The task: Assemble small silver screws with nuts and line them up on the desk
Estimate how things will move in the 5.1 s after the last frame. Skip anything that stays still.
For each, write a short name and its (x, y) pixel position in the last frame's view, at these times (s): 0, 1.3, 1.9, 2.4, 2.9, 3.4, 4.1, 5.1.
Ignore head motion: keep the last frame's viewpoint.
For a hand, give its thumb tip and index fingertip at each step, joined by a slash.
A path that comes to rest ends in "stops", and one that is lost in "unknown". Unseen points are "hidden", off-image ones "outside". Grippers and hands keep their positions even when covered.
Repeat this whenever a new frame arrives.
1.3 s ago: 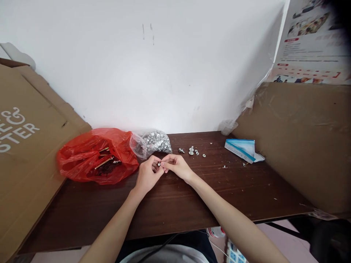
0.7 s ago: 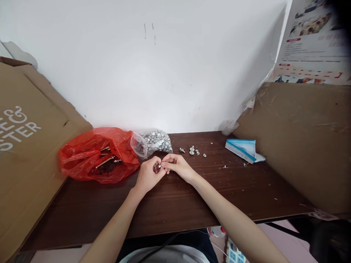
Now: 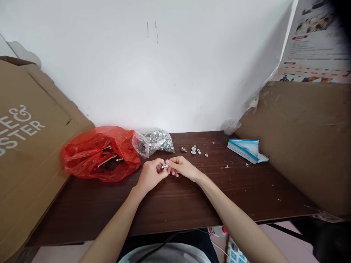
left hand: (165, 170)/(166, 168) (167, 165)/(167, 160) stops
right hand: (165, 161)/(167, 170) (168, 160)/(169, 162) (168, 161)/(167, 160) stops

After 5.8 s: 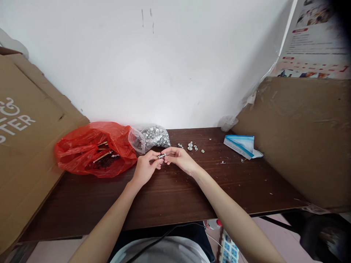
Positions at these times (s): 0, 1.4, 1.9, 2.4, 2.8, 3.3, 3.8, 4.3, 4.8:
small silver screw: (161, 156) (160, 158) (159, 158) (163, 163) (161, 161) (161, 156) (165, 156) (199, 139) (191, 141)
left hand: (163, 160)/(161, 156) (161, 161)/(160, 162) (161, 161)/(161, 161) (165, 164)/(166, 164) (163, 163)/(164, 161) (161, 159)/(160, 156) stops
right hand: (163, 158)/(161, 154) (161, 155)/(162, 160) (162, 159)/(161, 157) (161, 155)/(159, 152) (161, 156)/(164, 160) (167, 149)/(166, 152) (167, 152)/(168, 154) (201, 138)/(201, 139) (195, 140)/(193, 139)

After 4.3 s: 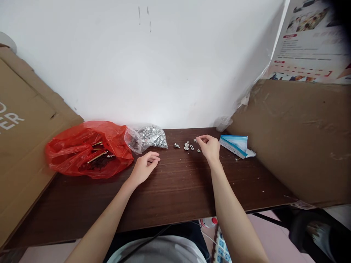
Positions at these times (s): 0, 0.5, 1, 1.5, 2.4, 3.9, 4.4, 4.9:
small silver screw: (195, 140) (188, 142) stops
small silver screw: (177, 146) (177, 146) (177, 146) (177, 146) (177, 146) (173, 147) (162, 153) (155, 157)
right hand: (197, 138)/(197, 140) (191, 140)/(189, 140) (200, 140)/(201, 138) (195, 138)/(197, 137) (192, 141)/(191, 142) (176, 146)/(174, 147) (163, 156)/(165, 155) (160, 157)/(162, 161)

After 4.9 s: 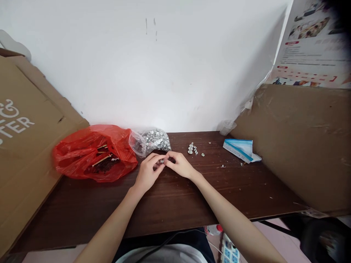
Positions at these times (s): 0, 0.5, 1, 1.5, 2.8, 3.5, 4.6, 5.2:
small silver nut: hidden (163, 161) (164, 161) (163, 157) (161, 154) (162, 157) stops
left hand: (164, 164)/(168, 158) (164, 164)/(164, 161) (165, 163)/(167, 161) (164, 160)/(163, 153) (159, 155)/(158, 150) (163, 159)/(162, 154) stops
right hand: (165, 160)/(167, 164) (165, 156)/(166, 162) (163, 153)/(165, 169) (165, 152)/(166, 162) (166, 154)/(164, 151) (164, 157)/(163, 160) (165, 156)/(164, 155) (163, 162)/(164, 156)

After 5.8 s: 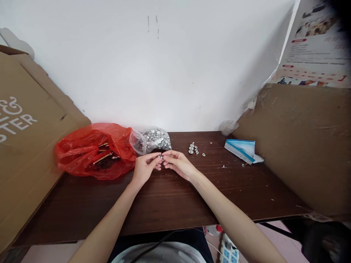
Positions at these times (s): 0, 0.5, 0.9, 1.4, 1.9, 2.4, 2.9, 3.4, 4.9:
left hand: (162, 158)/(162, 153) (162, 159)/(162, 153) (162, 158)/(162, 153) (163, 158)/(163, 153) (163, 158)/(162, 154) (163, 157)/(162, 153) (162, 155)/(163, 162) (162, 156)/(158, 169) (168, 165)/(167, 164)
right hand: (164, 158)/(163, 155) (163, 154)/(163, 160) (164, 154)/(162, 158) (164, 158)/(164, 155) (163, 160)/(163, 156) (163, 160)/(164, 154) (166, 163)/(160, 163) (165, 166)/(161, 169) (164, 161)/(165, 161)

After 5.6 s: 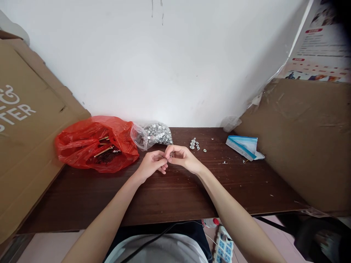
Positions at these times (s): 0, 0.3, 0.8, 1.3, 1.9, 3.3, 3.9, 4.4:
small silver screw: hidden hidden (166, 155) (165, 159) (161, 150) (191, 150) stops
small silver nut: hidden hidden (168, 155) (167, 158) (174, 146) hidden hidden (200, 151)
left hand: (171, 159)/(169, 159) (171, 159)/(169, 159) (168, 156)/(167, 156) (168, 156)/(168, 159) (161, 151)/(159, 152) (160, 152)/(160, 148) (161, 154)/(161, 150) (161, 153)/(162, 151)
right hand: (167, 160)/(166, 158) (164, 154)/(163, 153) (168, 156)/(166, 153) (165, 155)/(163, 152) (174, 146)/(173, 145) (192, 148)/(193, 148) (205, 150)/(203, 147) (200, 152)/(199, 150)

